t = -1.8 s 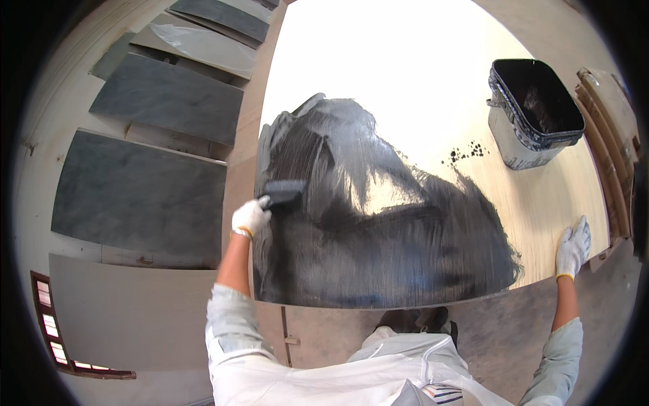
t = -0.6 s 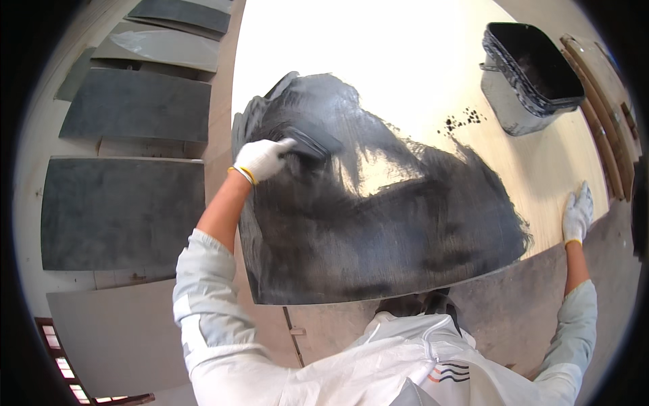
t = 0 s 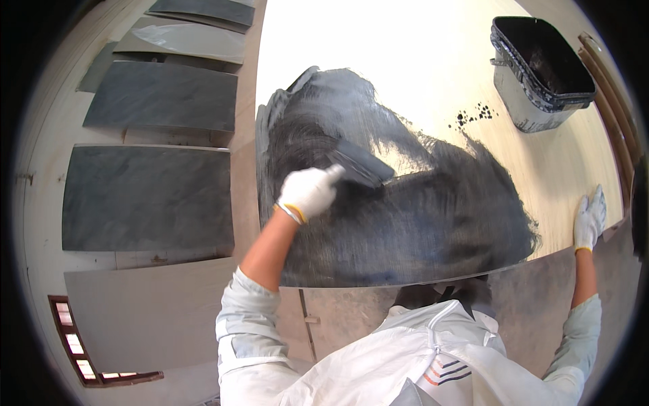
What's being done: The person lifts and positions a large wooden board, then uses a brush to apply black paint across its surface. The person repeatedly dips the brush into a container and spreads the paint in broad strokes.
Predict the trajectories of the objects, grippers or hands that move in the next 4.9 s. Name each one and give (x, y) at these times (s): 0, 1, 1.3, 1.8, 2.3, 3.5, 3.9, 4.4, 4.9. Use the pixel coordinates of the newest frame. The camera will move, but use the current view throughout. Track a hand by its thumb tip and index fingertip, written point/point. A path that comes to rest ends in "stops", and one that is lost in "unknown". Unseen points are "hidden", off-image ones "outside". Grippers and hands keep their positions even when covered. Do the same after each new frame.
wide black paint brush: (357, 167) (358, 169) (375, 165) (383, 161) (366, 169) (414, 185) (396, 164) (381, 171) (380, 193)
left hand: (333, 188)/(339, 170) (336, 190)/(338, 180) (350, 182)/(351, 170) (359, 179)/(363, 167) (341, 194)/(345, 179) (394, 213)/(391, 194) (376, 186)/(374, 170) (354, 189)/(359, 177) (352, 216)/(355, 200)
right hand: (588, 197)/(600, 184) (570, 198)/(588, 179) (577, 197)/(595, 178) (597, 179)/(611, 167) stops

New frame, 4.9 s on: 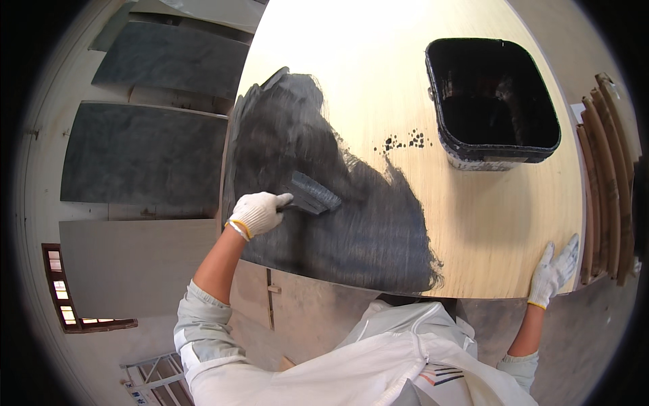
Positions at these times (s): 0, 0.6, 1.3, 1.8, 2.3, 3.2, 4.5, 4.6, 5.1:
wide black paint brush: (308, 197) (335, 167) (322, 116) (322, 199) (415, 273) (497, 305) outside outside outside
square paint bucket: (491, 105) (491, 105) (491, 105) (491, 105) (491, 105) (491, 105) outside outside outside
left hand: (278, 214)/(287, 200) (303, 181)/(314, 165) (292, 128)/(304, 115) (320, 229)/(307, 213) (436, 279)/(440, 278) (520, 273)/(506, 256) outside/(426, 3) outside outside
right hand: (556, 243)/(578, 234) (553, 240)/(577, 231) (552, 242)/(575, 232) (545, 243)/(569, 230) (517, 294)/(507, 267) (553, 254)/(540, 242) outside outside outside

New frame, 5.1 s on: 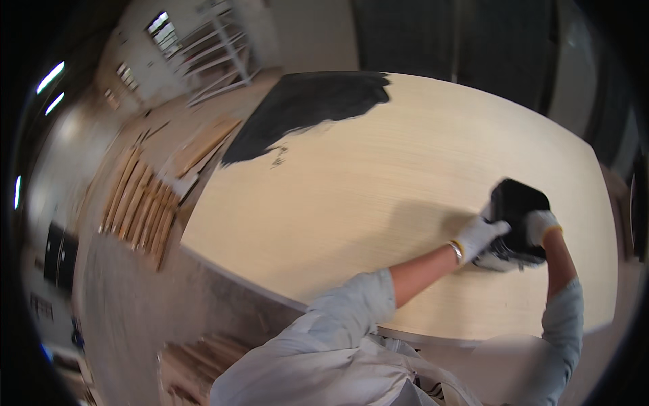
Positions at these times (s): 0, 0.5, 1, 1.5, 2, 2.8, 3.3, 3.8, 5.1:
wide black paint brush: (521, 221) (542, 229) (517, 164) (332, 144) (221, 189) (342, 136) (259, 232) (313, 164) (221, 211)
square paint bucket: (512, 226) (509, 228) (438, 224) stops
left hand: (509, 222)/(508, 211) (470, 229)/(466, 234) (230, 248)/(224, 244) (221, 246)/(214, 240) (215, 250)/(208, 242) (212, 251)/(208, 245) (209, 253)/(205, 246) (212, 253)/(208, 245) (225, 334)/(220, 330)
right hand: (531, 236)/(530, 233) (560, 232)/(553, 224) (553, 190)/(543, 166) (341, 154)/(343, 142) (226, 193)/(231, 193) (348, 136)/(355, 135) (278, 244)/(279, 233) (321, 177)/(326, 172) (231, 212)/(228, 207)

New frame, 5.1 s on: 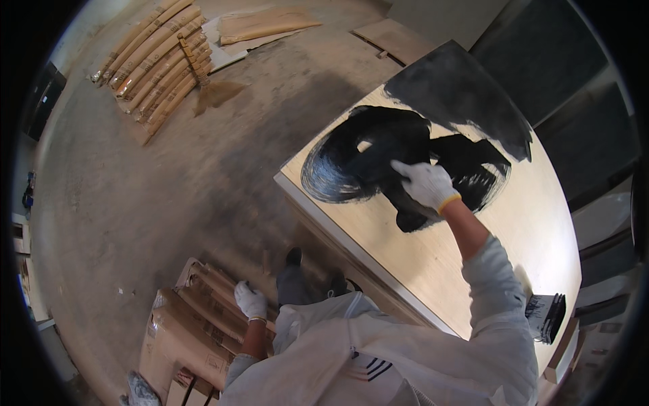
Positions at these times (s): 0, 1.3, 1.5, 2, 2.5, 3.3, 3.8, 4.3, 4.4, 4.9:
wide black paint brush: (380, 160) (427, 198) (448, 170) (407, 118) (388, 102) (315, 166) (380, 101) (352, 125) (332, 143) (369, 176)
left hand: (253, 290)/(245, 281) (245, 299)/(245, 298) (249, 306)/(248, 305) (246, 292)/(244, 292) (247, 309)/(246, 308) (261, 302)/(259, 301) (260, 320)/(262, 320) (265, 325)/(265, 326) (262, 316)/(262, 316) (260, 310)/(257, 308)
right hand: (404, 179)/(394, 163) (457, 212)/(443, 197) (474, 187)/(463, 169) (433, 136)/(419, 119) (420, 113)/(402, 98) (344, 184)/(333, 168) (405, 114)/(393, 100) (379, 139)/(367, 122) (360, 163)/(348, 144) (408, 177)/(386, 168)

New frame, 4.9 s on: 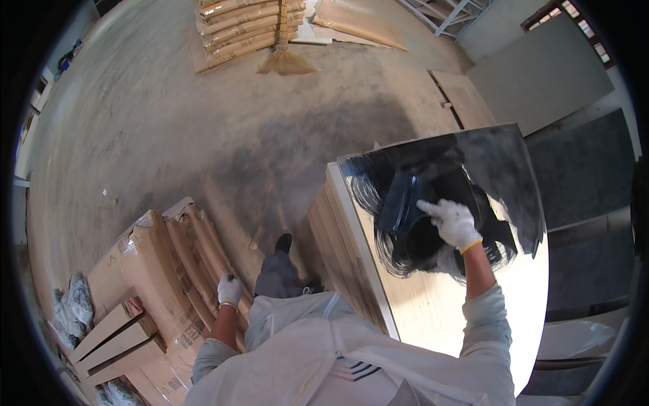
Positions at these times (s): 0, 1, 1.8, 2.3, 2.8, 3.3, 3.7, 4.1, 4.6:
wide black paint brush: (404, 203) (377, 187) (384, 226) (410, 228) (405, 234) (427, 301) (427, 305) (429, 284) (429, 281)
left hand: (234, 278)/(231, 276) (238, 291)/(236, 288) (237, 289)/(235, 284) (247, 297)/(245, 288) (265, 336)/(262, 325) (274, 348)/(271, 337) (269, 352)/(266, 341) stops
right hand: (436, 220)/(421, 203) (411, 176)/(386, 180) (424, 226)/(400, 228) (445, 237)/(424, 233) (445, 241)/(422, 235) (459, 295)/(438, 296) (462, 299)/(442, 300) (461, 283)/(439, 282) (461, 284)/(441, 283)

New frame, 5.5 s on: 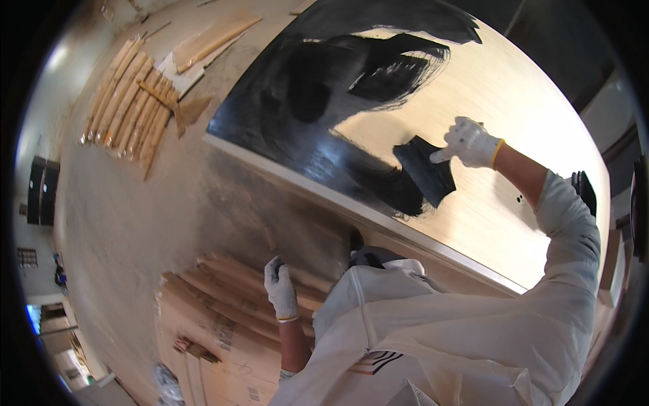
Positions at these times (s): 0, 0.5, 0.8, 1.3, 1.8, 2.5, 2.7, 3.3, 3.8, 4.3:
wide black paint brush: (428, 167) (354, 107) (355, 139) (305, 122) (318, 48) (388, 56) (391, 37) (432, 44) (423, 37) (383, 29)
left hand: (282, 267)/(278, 257) (290, 189)/(290, 170) (316, 190)/(316, 162) (279, 154)/(285, 135) (296, 51)/(297, 49) (364, 45)/(369, 46) (373, 29)/(375, 31) (415, 37)/(413, 36) (411, 34)/(405, 34) (370, 29)/(365, 27)
right hand: (452, 150)/(435, 162) (385, 110)/(369, 105) (344, 166)/(358, 148) (333, 163)/(339, 145) (489, 217)/(505, 210) (491, 230)/(505, 219) (489, 225)/(504, 214) stops

